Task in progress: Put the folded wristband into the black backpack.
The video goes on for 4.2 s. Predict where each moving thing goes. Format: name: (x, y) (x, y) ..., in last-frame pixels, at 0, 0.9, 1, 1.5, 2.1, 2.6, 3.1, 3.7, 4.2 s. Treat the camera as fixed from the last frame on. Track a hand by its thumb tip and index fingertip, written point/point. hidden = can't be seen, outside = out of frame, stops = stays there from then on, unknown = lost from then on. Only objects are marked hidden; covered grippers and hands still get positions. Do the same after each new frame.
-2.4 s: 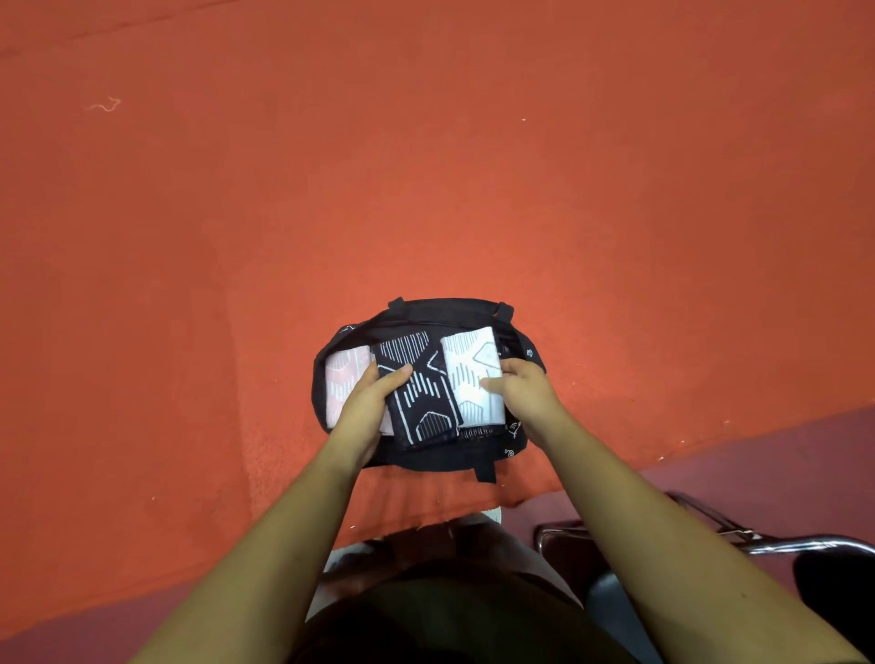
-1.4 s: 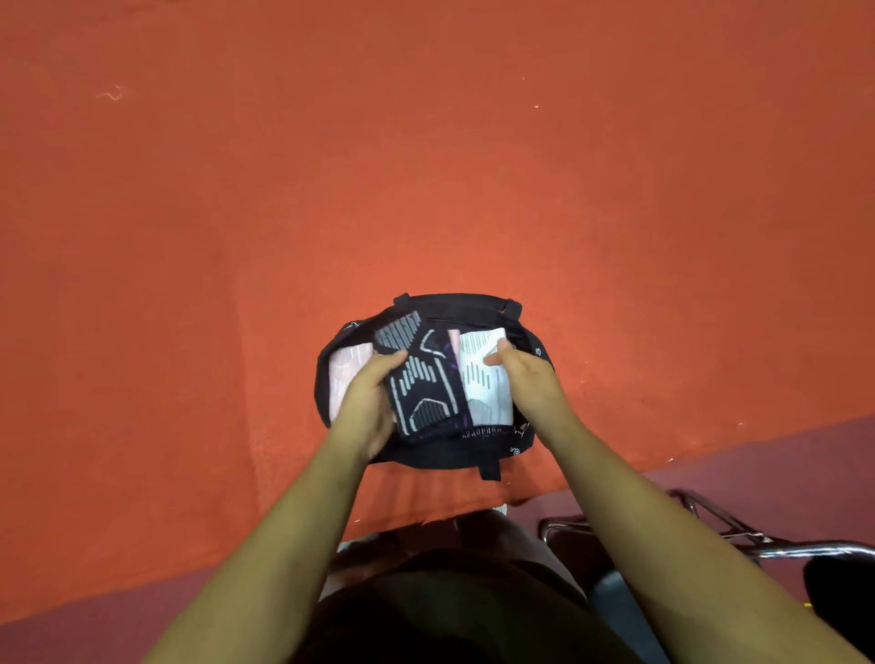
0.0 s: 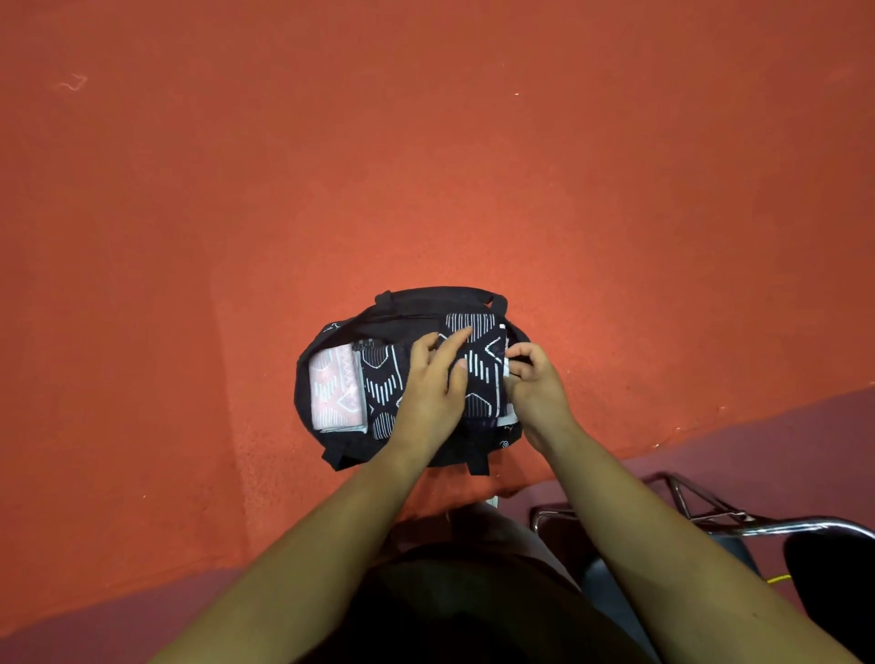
black tote bag with white logo: (413, 378) (413, 378) (413, 378) (412, 384) (404, 391) (422, 394) (422, 394) (424, 394) (429, 390)
black patterned folded wristband: (474, 367) (487, 372) (484, 373) (466, 369) (455, 362) (444, 364) stops
left hand: (464, 359)/(466, 321) (502, 367)/(490, 324) (485, 359)/(483, 323) (310, 389)/(282, 381) (279, 384)/(294, 373) (312, 370)/(310, 379) (313, 378)/(313, 384) (308, 378)/(313, 381) (295, 373)/(302, 380)
right hand: (499, 380)/(503, 361) (520, 377)/(513, 370) (506, 390)/(508, 367) (494, 397)/(477, 348) (454, 390)/(453, 360) (517, 383)/(533, 367) (506, 371)/(512, 384) (489, 354)/(527, 354) (577, 372)/(574, 368)

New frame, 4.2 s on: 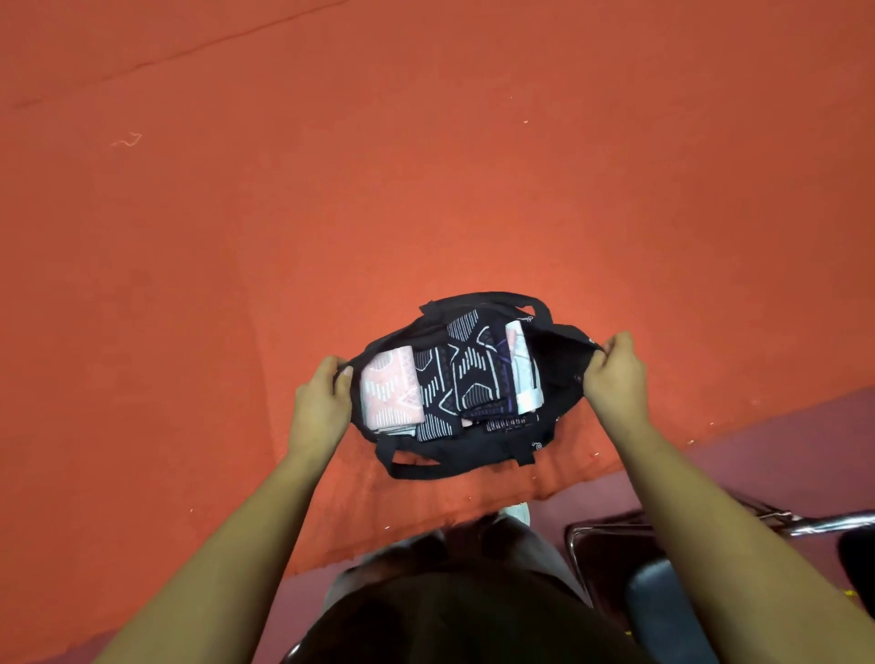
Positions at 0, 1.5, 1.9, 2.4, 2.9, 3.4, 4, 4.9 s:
black tote bag with white logo: (468, 383) (452, 369) (451, 372) (452, 381) (456, 383) (459, 385) (474, 379) (472, 379)
black patterned folded wristband: (476, 364) (476, 364) (476, 364) (468, 366) (451, 365) (475, 374) stops
white patterned folded wristband: (522, 366) (522, 366) (522, 366) (508, 347) (501, 345) (524, 365) (524, 365) hidden
left hand: (344, 370)/(350, 377) (336, 368)/(336, 381) (327, 363)/(330, 375) (333, 368)/(333, 383) (332, 370)/(335, 385) (311, 368)/(319, 374) (304, 346)/(309, 356) (307, 390)/(296, 365)
right hand: (608, 359)/(605, 355) (372, 398)/(380, 365) (420, 377)/(437, 351) (475, 362)/(520, 361) (499, 353)/(521, 352) (614, 357)/(618, 365) (657, 319)/(660, 324) (627, 341)/(646, 347)

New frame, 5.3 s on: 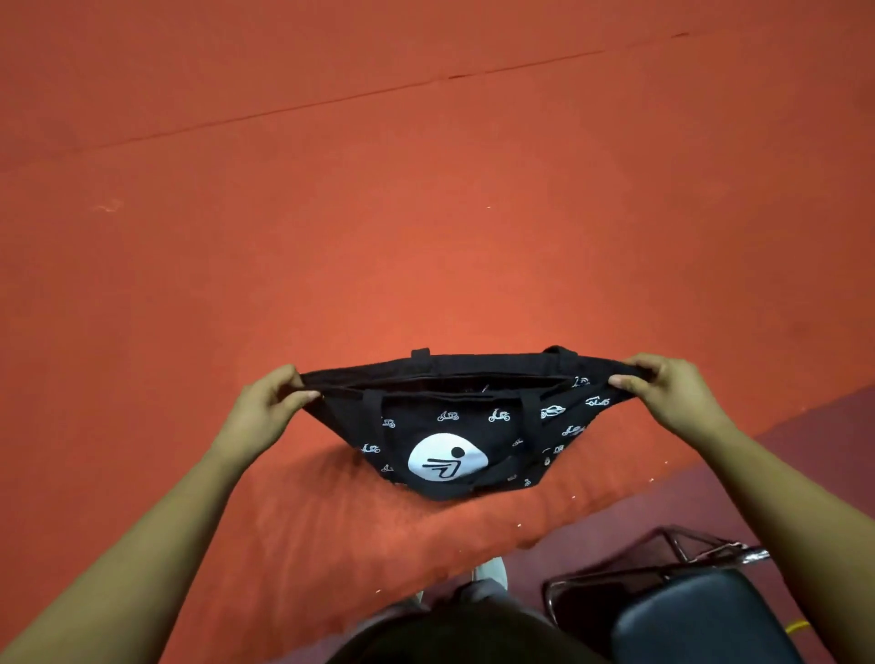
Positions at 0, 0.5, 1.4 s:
black tote bag with white logo: (462, 424) (593, 462) outside
left hand: (317, 396)/(298, 402) (471, 334)/(478, 340) outside
right hand: (613, 382)/(615, 379) (844, 552)/(844, 554) outside

